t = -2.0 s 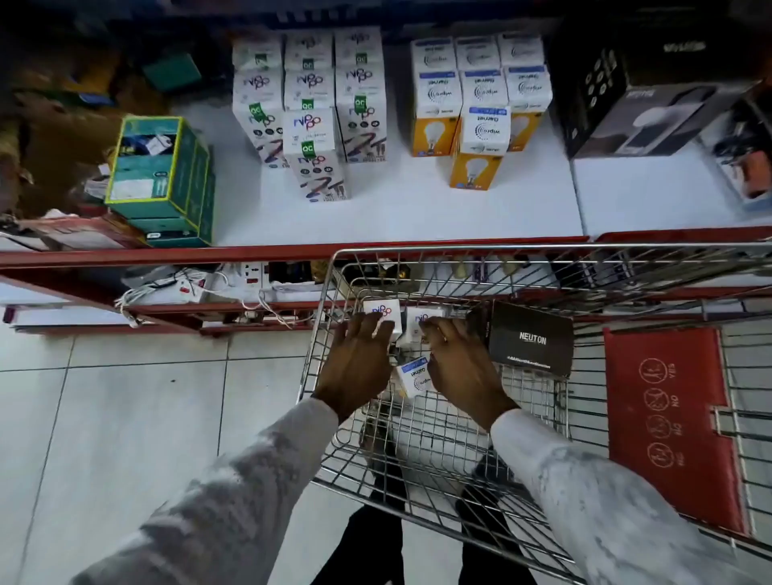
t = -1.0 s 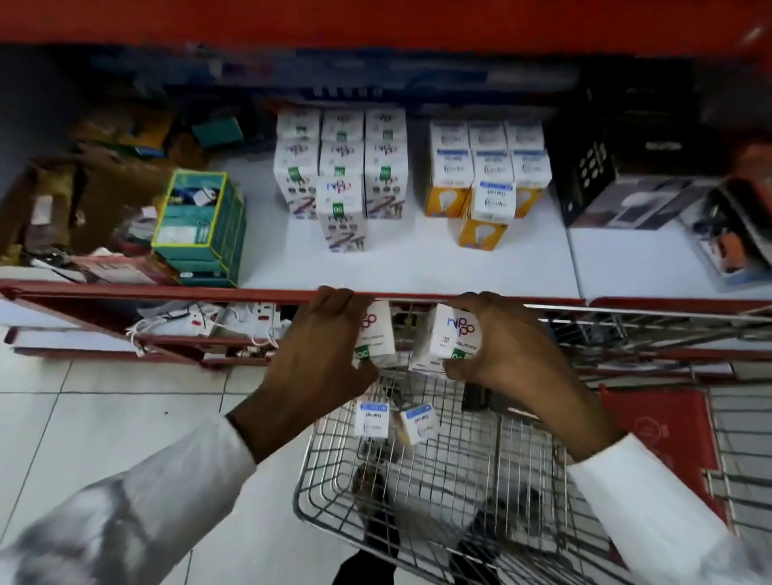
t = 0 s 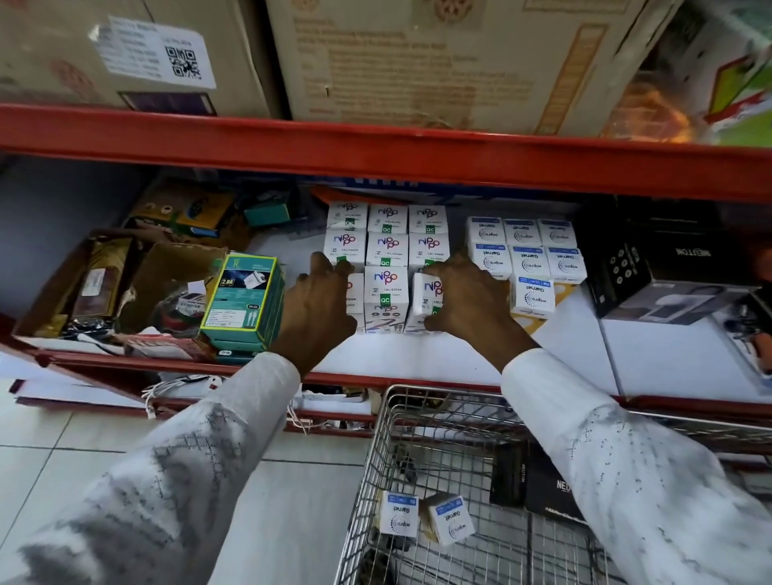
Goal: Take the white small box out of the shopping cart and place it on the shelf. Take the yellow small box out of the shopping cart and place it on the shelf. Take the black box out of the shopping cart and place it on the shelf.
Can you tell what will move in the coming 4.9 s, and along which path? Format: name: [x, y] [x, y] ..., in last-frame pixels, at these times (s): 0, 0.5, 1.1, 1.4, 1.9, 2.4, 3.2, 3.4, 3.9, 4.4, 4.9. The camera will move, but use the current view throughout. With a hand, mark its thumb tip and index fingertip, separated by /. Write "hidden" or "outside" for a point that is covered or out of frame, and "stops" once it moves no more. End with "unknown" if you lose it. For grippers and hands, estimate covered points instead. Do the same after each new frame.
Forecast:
small yellow and white bulb box: [399, 515] [399, 515] [414, 503] [422, 497] [437, 484] [512, 359] [493, 307] [496, 304] [486, 310] stops
small yellow and white bulb box: [449, 520] [449, 520] [449, 520] [449, 520] [509, 508] [650, 370] [568, 310] stops
black Neuton box: [555, 485] [555, 485] [555, 485] [555, 485] [555, 485] [555, 485] [555, 485] [555, 485] [555, 485] [567, 489] [609, 511]
left hand: [349, 322]/[348, 268] [351, 328]/[351, 270] [421, 544]/[429, 460] [400, 553]/[417, 482] [433, 522]/[445, 461] [539, 396]/[521, 326] [508, 326]/[509, 282] [509, 324]/[514, 278] [572, 487]/[564, 417] [570, 481]/[556, 485] [578, 479]/[566, 501]
right hand: [424, 329]/[425, 274] [438, 324]/[434, 275] [482, 547]/[477, 470] [465, 530]/[443, 484] [513, 543]/[502, 474] [644, 403]/[655, 337] [582, 329]/[574, 284] [587, 330]/[579, 283] [629, 487]/[644, 436] [623, 495]/[603, 502] [726, 494]/[670, 494]

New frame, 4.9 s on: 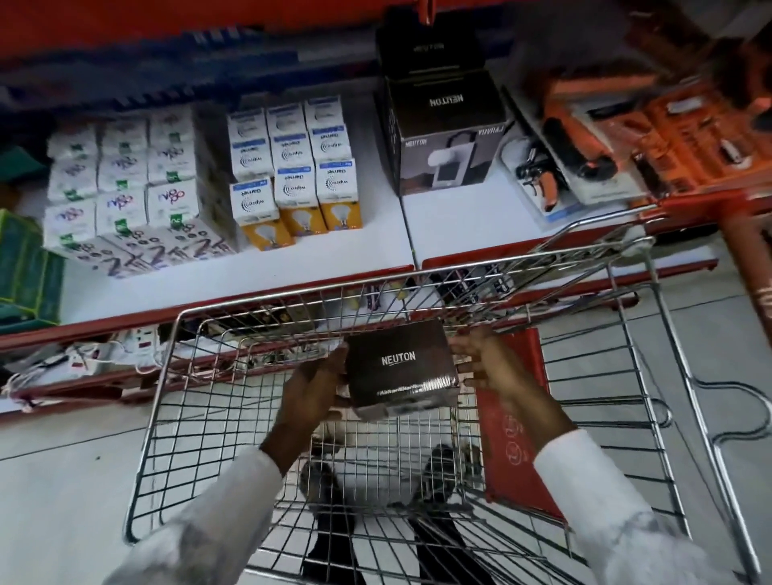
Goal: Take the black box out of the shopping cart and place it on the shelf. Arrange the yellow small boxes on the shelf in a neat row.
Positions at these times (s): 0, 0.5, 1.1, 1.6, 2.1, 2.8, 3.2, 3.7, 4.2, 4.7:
black Neuton box: [401, 368] [438, 242] [468, 176] [463, 179] [460, 183] [477, 181] stops
left hand: [344, 347]/[351, 369] [357, 233]/[354, 248] [438, 182]/[422, 171] [432, 198]/[410, 178] [430, 193]/[401, 175] [267, 216]/[245, 226] [257, 203]/[249, 219] [257, 196]/[253, 215] [250, 183]/[258, 213] [254, 190]/[252, 216]
right hand: [477, 325]/[449, 339] [567, 192]/[512, 211] [538, 130]/[531, 161] [518, 176]/[510, 164] [516, 170]/[521, 155] [341, 186]/[367, 185] [335, 183]/[359, 184] [340, 187]/[356, 182] [339, 185]/[351, 179] [341, 184]/[346, 178]

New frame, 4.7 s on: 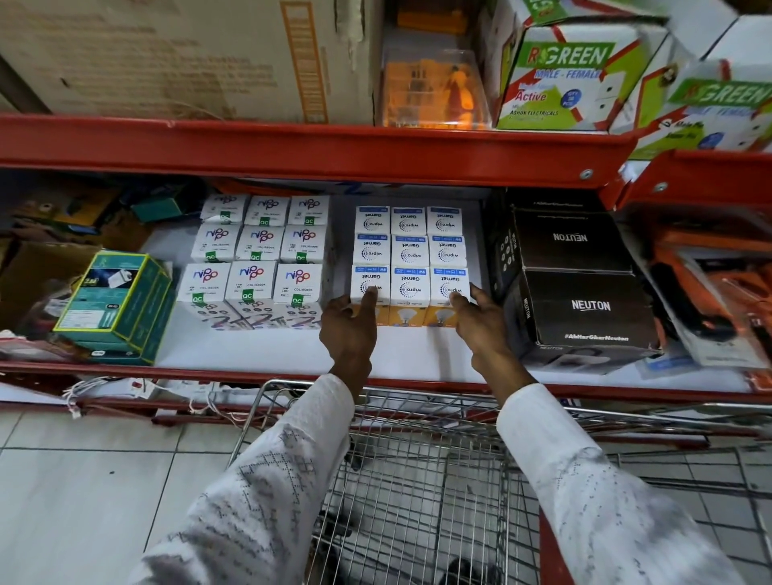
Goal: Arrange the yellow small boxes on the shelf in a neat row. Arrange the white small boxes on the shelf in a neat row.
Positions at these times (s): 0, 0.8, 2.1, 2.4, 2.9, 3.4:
small yellow and white bulb box: [449, 297] [449, 296] [432, 294] stops
left hand: [371, 285]/[357, 302] [372, 283]/[361, 303] [202, 297]/[208, 293] [202, 291]/[210, 290] [205, 288]/[209, 288] [198, 286]/[196, 287]
right hand: [451, 293]/[453, 285] [448, 293]/[463, 287] [290, 293]/[324, 288] stops

